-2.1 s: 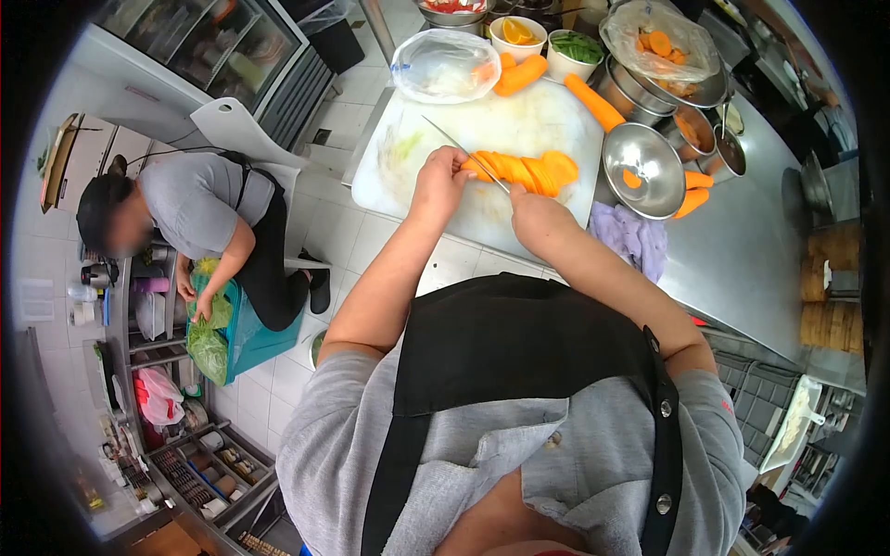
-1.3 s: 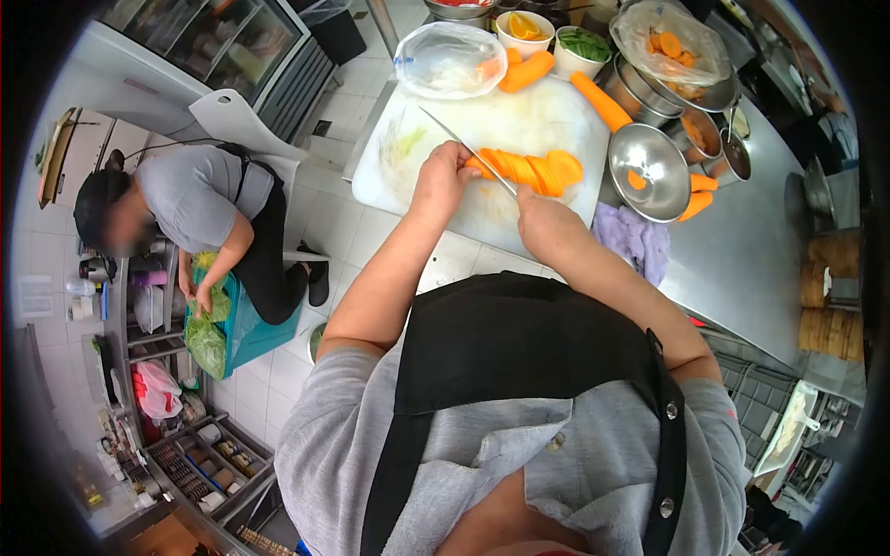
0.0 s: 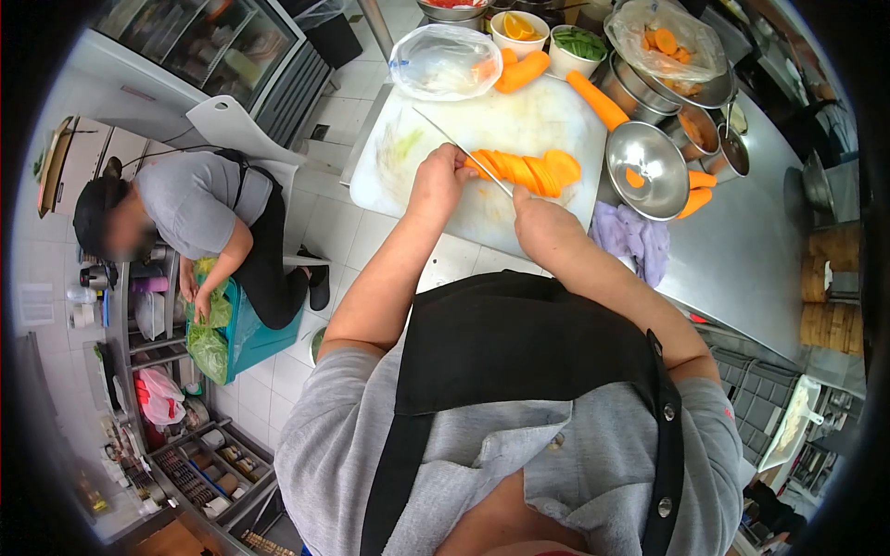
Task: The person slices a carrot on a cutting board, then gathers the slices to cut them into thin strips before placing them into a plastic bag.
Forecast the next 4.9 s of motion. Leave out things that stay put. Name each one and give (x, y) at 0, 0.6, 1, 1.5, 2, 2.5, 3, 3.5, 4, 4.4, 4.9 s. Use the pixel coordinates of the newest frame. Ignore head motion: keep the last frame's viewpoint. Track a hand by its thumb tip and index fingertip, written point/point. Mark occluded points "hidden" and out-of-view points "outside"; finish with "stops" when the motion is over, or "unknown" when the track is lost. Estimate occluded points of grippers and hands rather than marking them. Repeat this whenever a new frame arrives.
large knife with yellow handle: (492, 177) (495, 181) (495, 179) (497, 180) (488, 173) (481, 179) (487, 183) (512, 169) (593, 168) (603, 168) (591, 161)
small carrot end piece: hidden hidden hidden hidden hidden (464, 170) (464, 172) (452, 165) (620, 138) (631, 166) (631, 166)
left hand: (471, 172)/(460, 161) (471, 170)/(459, 161) (472, 170)/(460, 160) (471, 170)/(460, 159) (472, 171)/(461, 162) (474, 178)/(459, 166) (477, 182)/(461, 170) (459, 175)/(447, 168) (610, 117)/(611, 109) (488, 179)/(469, 134) (509, 197)/(497, 128)
right hand: (528, 217)/(526, 207) (527, 212)/(524, 207) (530, 217)/(529, 210) (533, 215)/(531, 210) (519, 208)/(517, 201) (508, 210)/(505, 198) (515, 212)/(510, 199) (531, 210)/(538, 201) (589, 205)/(597, 198) (602, 215)/(614, 211) (588, 212)/(605, 200)

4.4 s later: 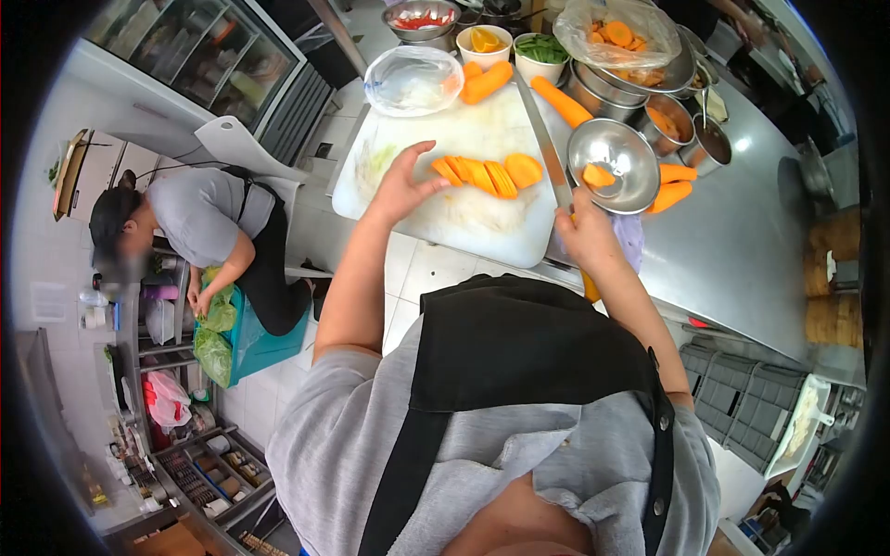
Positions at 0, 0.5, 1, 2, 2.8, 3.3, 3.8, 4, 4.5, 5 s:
left hand: (448, 185)/(431, 144) (472, 201)/(458, 137) (473, 196)/(461, 135) (488, 203)/(485, 160) (485, 197)/(484, 151) (490, 194)/(491, 156) (499, 201)/(495, 159) (499, 202)/(497, 160) (502, 195)/(500, 144) (501, 196)/(497, 140)
right hand: (560, 211)/(574, 207) (548, 210)/(565, 197) (554, 210)/(571, 183) (496, 193)/(501, 167) (498, 189)/(508, 164) (494, 189)/(500, 171) (521, 172)/(529, 150) (514, 175)/(522, 158) (509, 164)/(511, 159) (503, 169)/(507, 149)

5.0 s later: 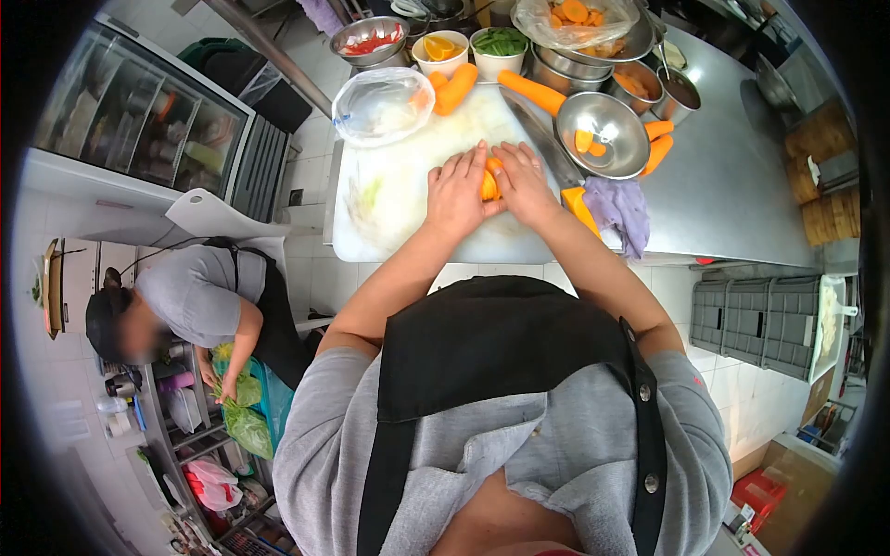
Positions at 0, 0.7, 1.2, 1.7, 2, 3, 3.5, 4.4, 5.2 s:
sliced carrot: (489, 181) (454, 199) (458, 192) (453, 197) (448, 197) (445, 196) (450, 197) (437, 202) (428, 205)
left hand: (505, 198)/(487, 144) (461, 211)/(459, 168) (460, 212)/(447, 169) (449, 200)/(441, 165) (433, 152)/(433, 134) (441, 231)/(429, 176) (455, 222)/(442, 174) (442, 225)/(423, 175) (467, 205)/(464, 184)
right hand: (498, 171)/(495, 150) (465, 190)/(462, 164) (476, 173)/(468, 154) (469, 171)/(467, 156) (478, 166)/(472, 158) (472, 210)/(471, 170) (468, 218)/(467, 175) (491, 201)/(486, 164) (557, 229)/(573, 194)

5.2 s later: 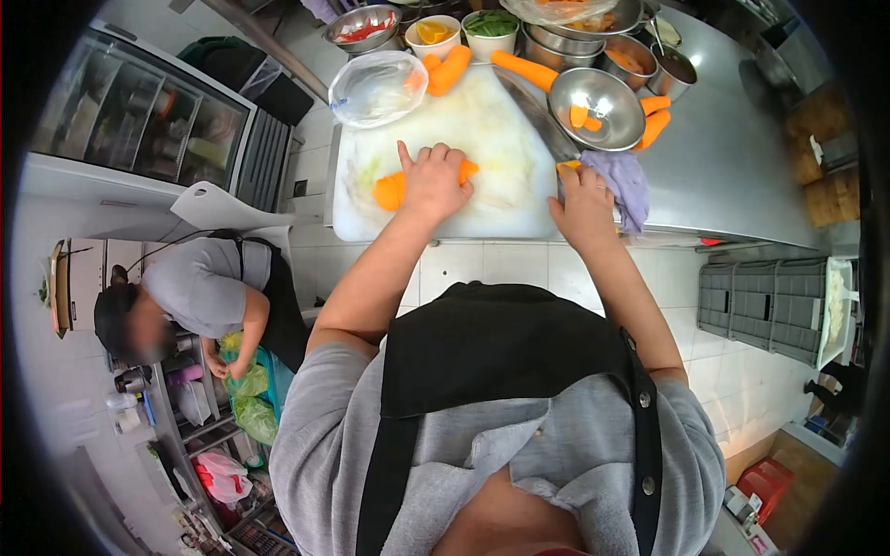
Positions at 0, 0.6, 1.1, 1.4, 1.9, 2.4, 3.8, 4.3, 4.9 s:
large knife with yellow handle: (552, 136) (552, 136) (552, 136) (552, 136) (552, 136) (552, 136) (552, 136) (558, 139) (518, 189)
left hand: (463, 181)/(459, 161) (468, 192)/(460, 152) (456, 195)/(456, 161) (459, 195)/(459, 161) (464, 195)/(457, 150) (436, 184)/(438, 158) (432, 209)/(432, 201) (440, 185)/(441, 175) (452, 181)/(451, 170)
right hand: (554, 202)/(568, 167) (547, 201)/(553, 164) (480, 177)/(473, 162) (476, 178)/(474, 163) (472, 181)/(467, 166) (550, 186)/(547, 164) (565, 304)/(566, 299) (576, 205)/(585, 177) (516, 241)/(534, 213)

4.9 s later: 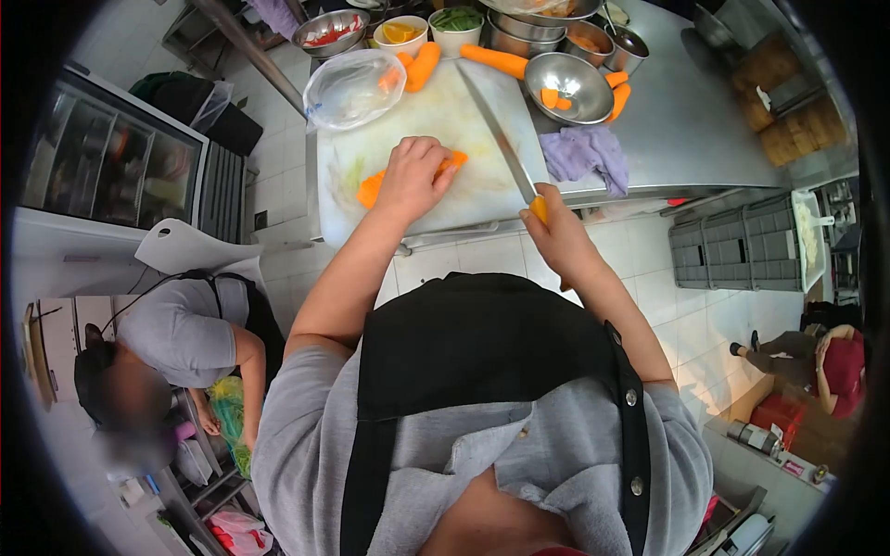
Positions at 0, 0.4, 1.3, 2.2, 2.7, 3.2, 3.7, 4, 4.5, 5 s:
large knife with yellow handle: (515, 167) (490, 178) (510, 157) (502, 154) stops
sliced carrot: (410, 177) (409, 177) (412, 178) (418, 177) (416, 179) (417, 179) (433, 176) (426, 174) (419, 176) (419, 174)
left hand: (449, 168)/(447, 157) (448, 164)/(451, 156) (451, 177)/(455, 152) (468, 169)/(465, 142) (467, 170)/(460, 154) (467, 170)/(462, 156) (443, 146)/(440, 135) (418, 157)/(420, 149) (404, 219)/(382, 154) (423, 201)/(413, 152)
right hand: (526, 214)/(536, 186) (514, 227)/(506, 182) (529, 204)/(530, 172) (530, 201)/(522, 164) unknown

